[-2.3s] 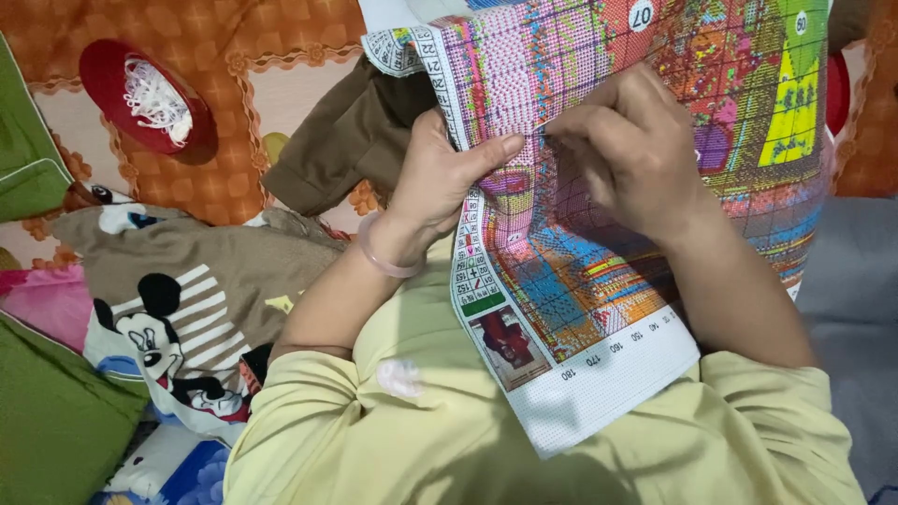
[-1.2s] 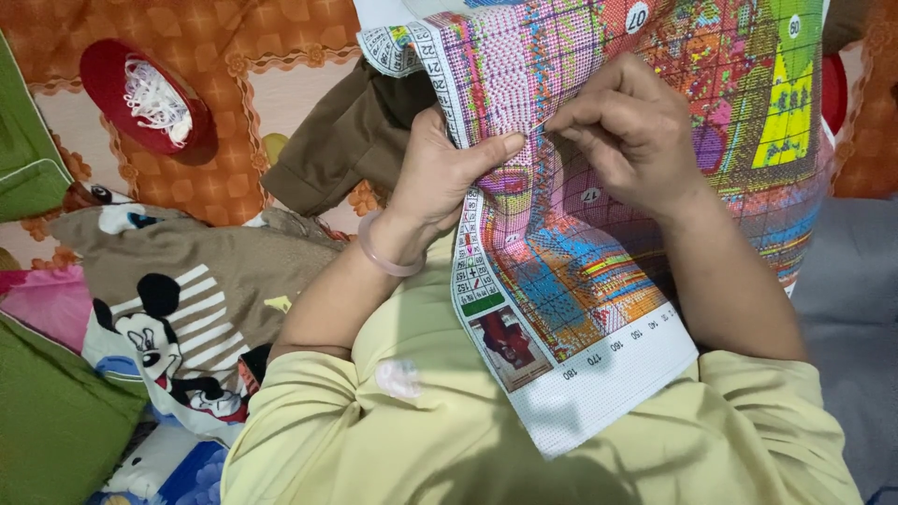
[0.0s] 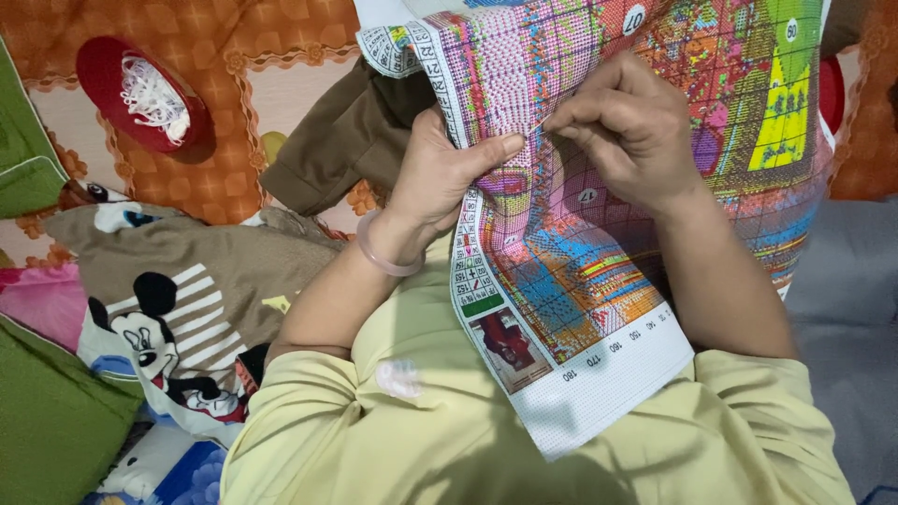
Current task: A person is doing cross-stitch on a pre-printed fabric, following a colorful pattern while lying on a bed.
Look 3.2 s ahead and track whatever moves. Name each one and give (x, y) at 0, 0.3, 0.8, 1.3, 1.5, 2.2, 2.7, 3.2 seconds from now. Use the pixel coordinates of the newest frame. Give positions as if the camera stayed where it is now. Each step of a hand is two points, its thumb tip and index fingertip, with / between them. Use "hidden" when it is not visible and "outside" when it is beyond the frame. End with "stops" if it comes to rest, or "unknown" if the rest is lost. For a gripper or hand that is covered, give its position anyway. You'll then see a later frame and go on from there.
right hand: (552, 122)/(553, 119) (559, 114)/(552, 116) (553, 120)/(553, 118) (554, 119)/(551, 116) (553, 118)/(551, 118) (550, 121)/(550, 119) (552, 123)/(551, 118) (543, 117)/(539, 102)

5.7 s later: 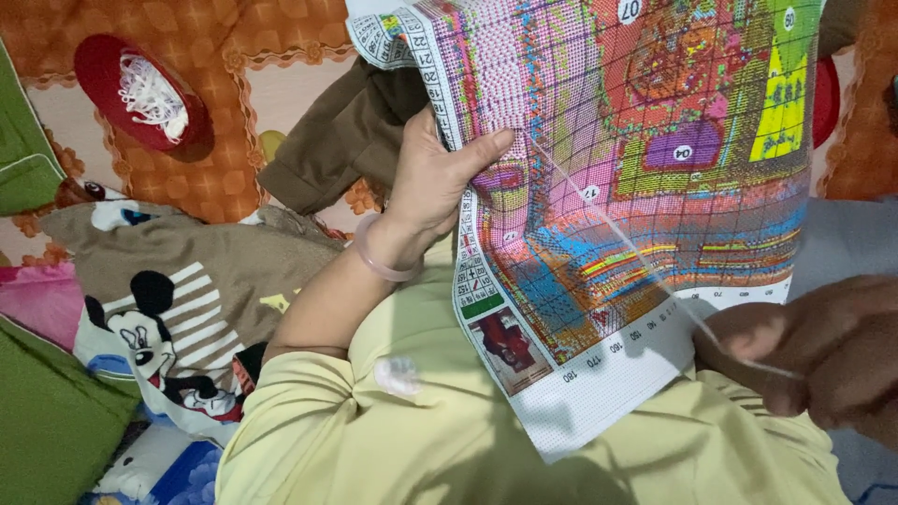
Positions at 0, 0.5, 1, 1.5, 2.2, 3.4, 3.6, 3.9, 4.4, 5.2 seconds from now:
sewing needle with pale thread: (773, 370) (600, 155) (540, 128) (539, 129) (544, 125) (658, 114) (682, 112) (623, 124) (539, 141) (539, 131)
left hand: (509, 135)/(498, 103) (517, 138)/(507, 109) (513, 141)/(506, 112) (519, 143)/(509, 115) (518, 131)/(507, 99) (506, 129)/(500, 103) (512, 131)/(504, 98) (525, 135)/(513, 107) (522, 137)/(517, 112) (520, 142)/(514, 114)
right hand: (825, 391)/(761, 358) (620, 151)/(624, 161) (568, 132)/(553, 118) (573, 130)/(552, 118) (558, 114)/(554, 111) (525, 133)/(519, 131) (756, 93)/(776, 88) outside/(834, 53) (573, 141)/(550, 136) (578, 131)/(554, 120)

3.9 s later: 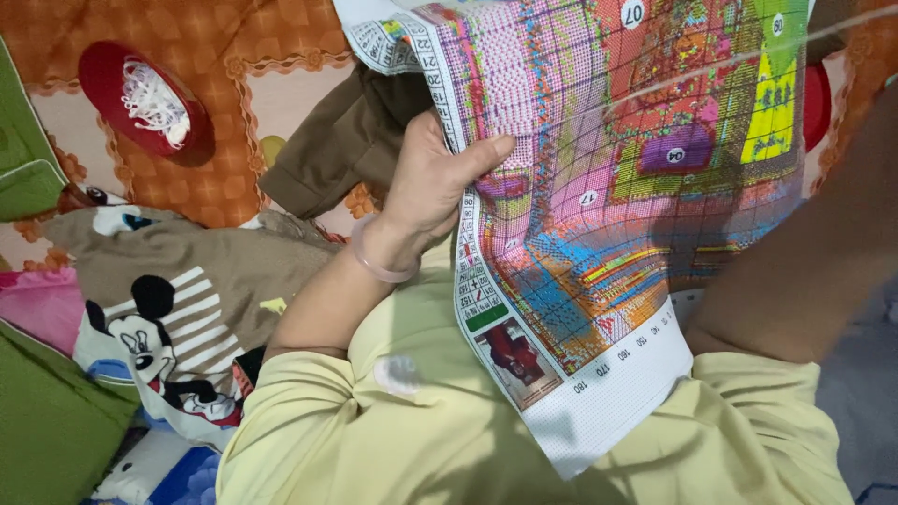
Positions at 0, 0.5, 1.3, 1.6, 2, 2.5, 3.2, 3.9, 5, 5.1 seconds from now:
sewing needle with pale thread: (612, 132) (531, 149) (531, 140) (536, 136) (536, 132) (536, 133) hidden hidden (513, 204) (515, 203)
left hand: (518, 144)/(506, 116) (514, 145)/(509, 121) (513, 150)/(506, 123) (516, 145)/(509, 122) (518, 135)/(509, 108) (520, 135)/(513, 111) (512, 131)/(502, 111) (509, 132)/(493, 101) (508, 184)/(496, 153) (506, 177)/(501, 148)
right hand: (880, 70)/(816, 63) (564, 149)/(542, 145) (569, 140)/(544, 129) (561, 127)/(553, 127) (555, 121)/(548, 118) (554, 122)/(550, 119) (519, 136)/(523, 145) (805, 134)/(835, 111) (526, 205)/(520, 200) (532, 205)/(525, 201)

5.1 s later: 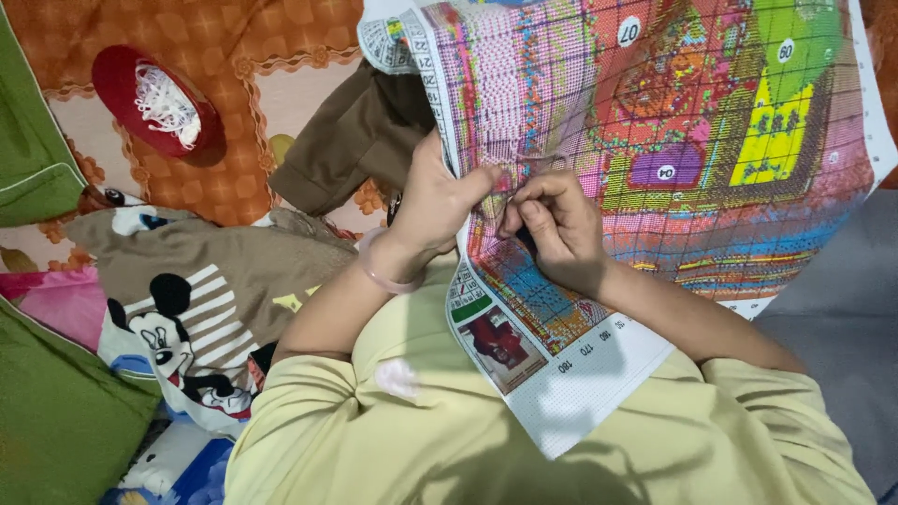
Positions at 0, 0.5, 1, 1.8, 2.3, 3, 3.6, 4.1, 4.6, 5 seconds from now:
colorful printed cross-stitch fabric: (617, 208) (620, 191) stops
sewing needle with pale thread: (508, 201) (502, 176) (520, 123) (520, 125) (526, 127) (528, 133) (584, 139) (649, 147) (576, 135) (531, 128)
left hand: (501, 174)/(494, 144) (508, 128)/(488, 102) (505, 132)/(495, 102) (507, 135)/(492, 106) (508, 135)/(493, 103) (510, 138)/(496, 110) (506, 134)/(491, 117) (504, 134)/(488, 104) (502, 134)/(481, 91) (505, 134)/(493, 99)
right hand: (526, 202)/(518, 199) (520, 169)/(509, 172) (550, 129)/(534, 116) (560, 124)/(532, 114) (551, 117)/(538, 117) (537, 124)/(540, 121) (509, 132)/(522, 143) (675, 136)/(700, 141) (791, 160)/(733, 201) (560, 127)/(547, 117)

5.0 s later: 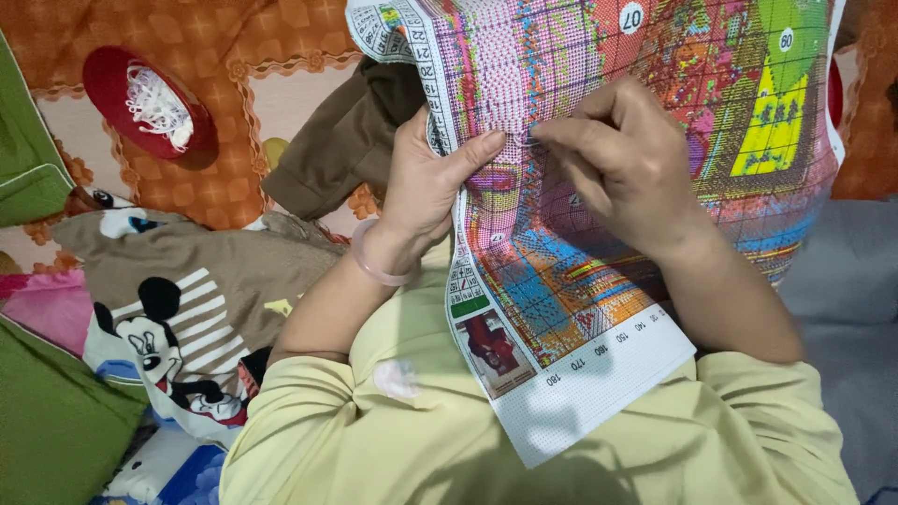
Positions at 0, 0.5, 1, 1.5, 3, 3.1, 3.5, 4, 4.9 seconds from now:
left hand: (501, 139)/(489, 104) (503, 143)/(491, 111) (506, 140)/(492, 106) (507, 141)/(493, 110) (510, 137)/(496, 104) (508, 137)/(496, 101) (503, 146)/(494, 111) (506, 149)/(496, 114) (511, 160)/(499, 126)

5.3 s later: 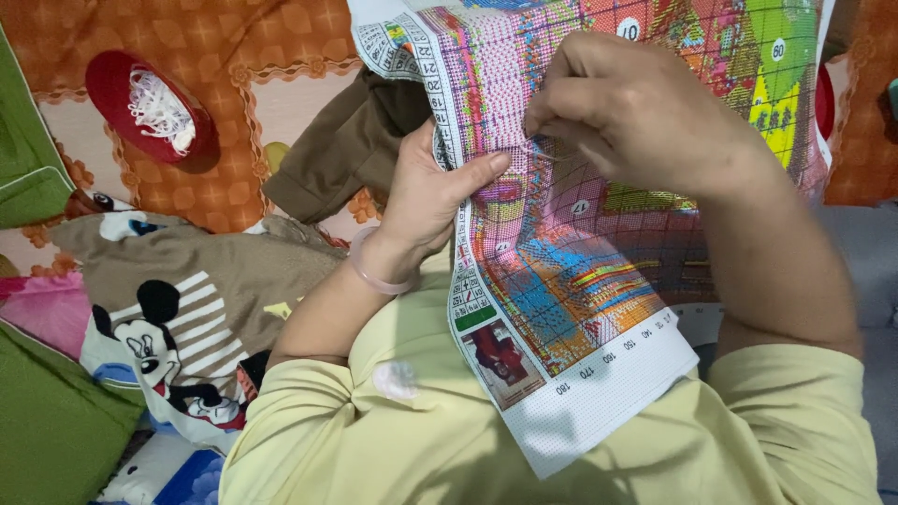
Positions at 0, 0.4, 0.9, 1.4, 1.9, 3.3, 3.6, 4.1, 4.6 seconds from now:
sewing needle with pale thread: (530, 140) (533, 142) (530, 145) (537, 136) (538, 134) (532, 127) (520, 147) (505, 208) (735, 287)
left hand: (508, 157)/(495, 125) (462, 126)/(483, 104) (516, 165)/(501, 140) (517, 163)/(500, 138) (519, 162)/(503, 150) (508, 147)/(501, 134) (505, 143)/(500, 121) (510, 155)/(499, 132) (501, 148)/(491, 125)
right hand: (540, 124)/(533, 123) (551, 123)/(536, 129) (545, 131)/(537, 126) (538, 123)/(543, 134) (536, 121)/(537, 135) (551, 124)/(523, 113) (540, 165)/(521, 140) (512, 207)/(518, 217) (810, 338)/(772, 328)

